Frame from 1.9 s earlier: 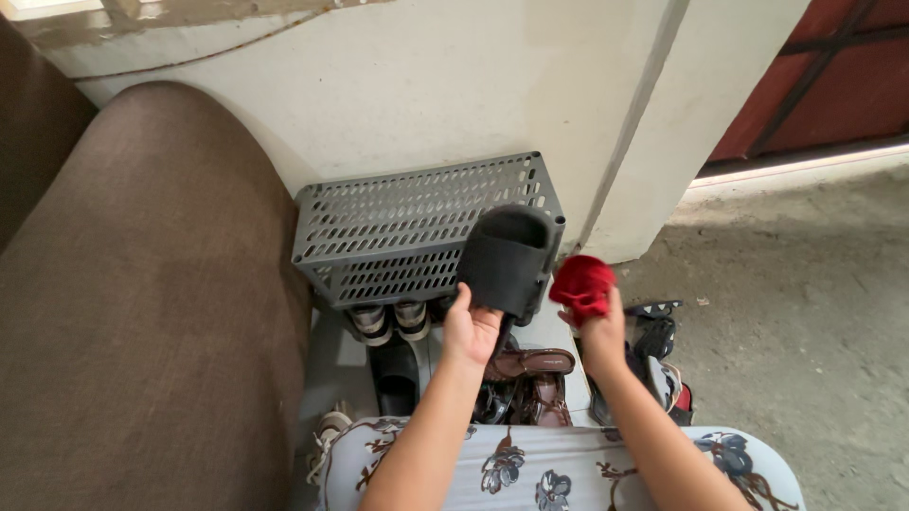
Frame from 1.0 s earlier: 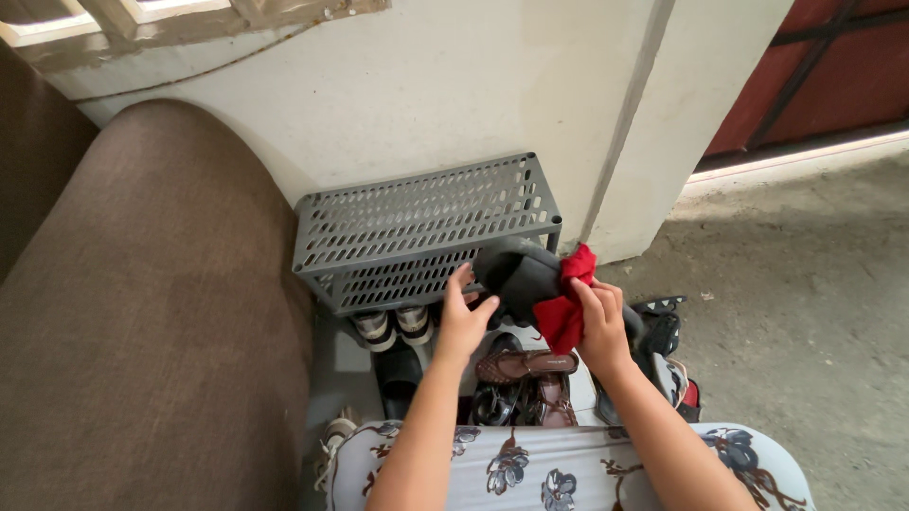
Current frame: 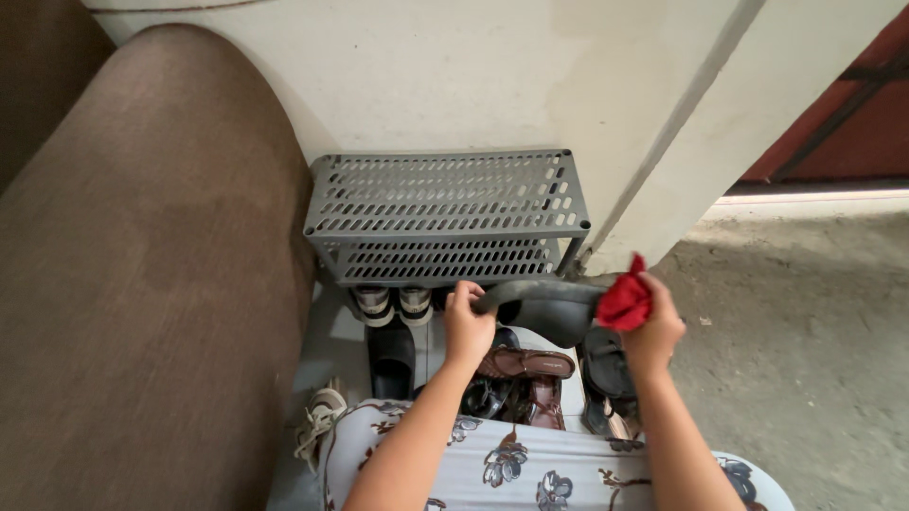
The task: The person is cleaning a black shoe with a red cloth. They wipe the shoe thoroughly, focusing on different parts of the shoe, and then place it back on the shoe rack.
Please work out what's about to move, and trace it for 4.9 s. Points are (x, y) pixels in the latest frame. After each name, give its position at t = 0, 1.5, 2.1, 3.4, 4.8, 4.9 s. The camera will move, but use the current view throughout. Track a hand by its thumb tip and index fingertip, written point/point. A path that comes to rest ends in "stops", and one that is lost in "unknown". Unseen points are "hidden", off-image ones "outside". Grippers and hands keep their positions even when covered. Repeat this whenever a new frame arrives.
black slide sandal: (551, 305) (568, 316) (539, 306) (571, 301) (574, 305) (566, 304)
red cloth: (623, 299) (529, 351) (546, 338) (634, 299) (633, 302) (607, 308)
left hand: (495, 301)/(480, 295) (503, 334)/(503, 310) (497, 324)/(494, 306) (500, 314)/(491, 305) (508, 319)/(498, 312) (506, 323)/(497, 313)
right hand: (623, 309)/(645, 280) (538, 338)/(543, 318) (552, 325)/(560, 303) (628, 298)/(651, 276) (616, 308)/(630, 287) (597, 313)/(604, 290)

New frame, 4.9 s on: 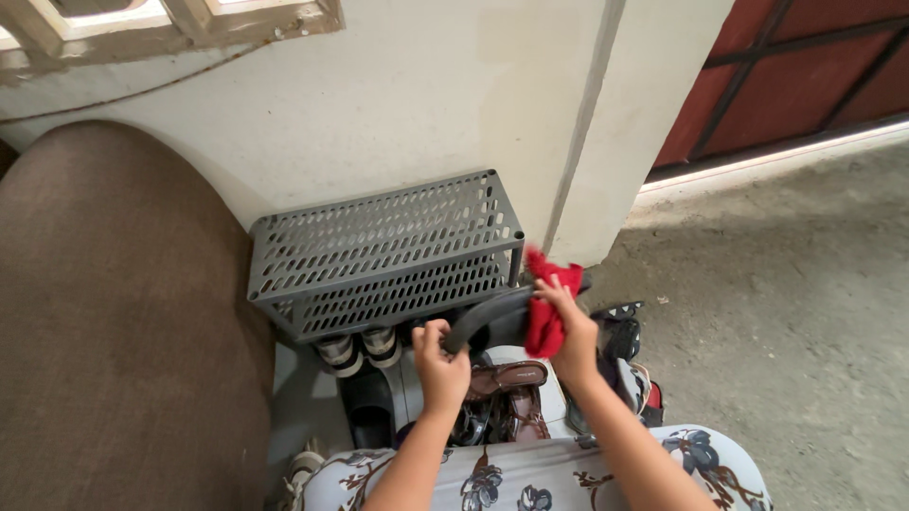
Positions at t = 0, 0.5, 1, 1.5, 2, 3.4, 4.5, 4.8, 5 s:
black slide sandal: (511, 311) (516, 315) (524, 308) (497, 308) (521, 307) (514, 319) (519, 325) (494, 326) (545, 306)
red cloth: (548, 307) (606, 295) (638, 288) (528, 333) (597, 280) (557, 298) (570, 296) (523, 322) (497, 338)
right hand: (541, 313)/(541, 290) (668, 284)/(612, 274) (626, 281)/(629, 264) (519, 341)/(501, 321) (609, 291)/(618, 268) (568, 304)/(572, 280) (578, 296)/(581, 271) (525, 328)/(529, 293) (506, 337)/(506, 306)

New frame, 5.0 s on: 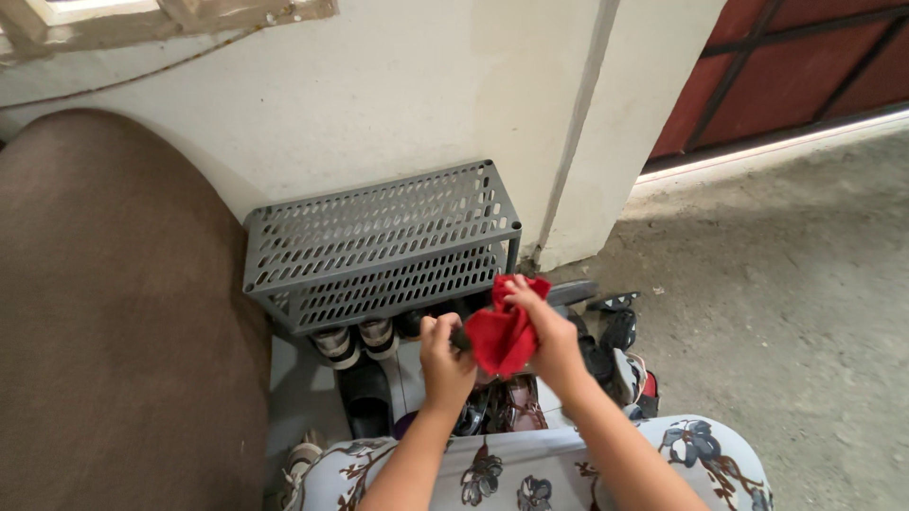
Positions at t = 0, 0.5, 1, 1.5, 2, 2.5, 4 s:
black slide sandal: (551, 298) (508, 317) (519, 312) (483, 326) (488, 321) (510, 308) (499, 318)
red cloth: (503, 329) (535, 306) (580, 284) (528, 326) (548, 299) (585, 291) (526, 332)
left hand: (471, 334)/(459, 325) (469, 338)/(461, 325) (462, 332)/(450, 328) (450, 327)/(439, 317) (450, 329)/(435, 311) (482, 318)/(440, 291) (506, 348)/(473, 314)
right hand: (511, 329)/(512, 297) (533, 318)/(538, 288) (600, 288)/(601, 273) (528, 319)/(530, 292) (557, 308)/(560, 282) (557, 299)/(540, 295) (528, 321)/(523, 298)

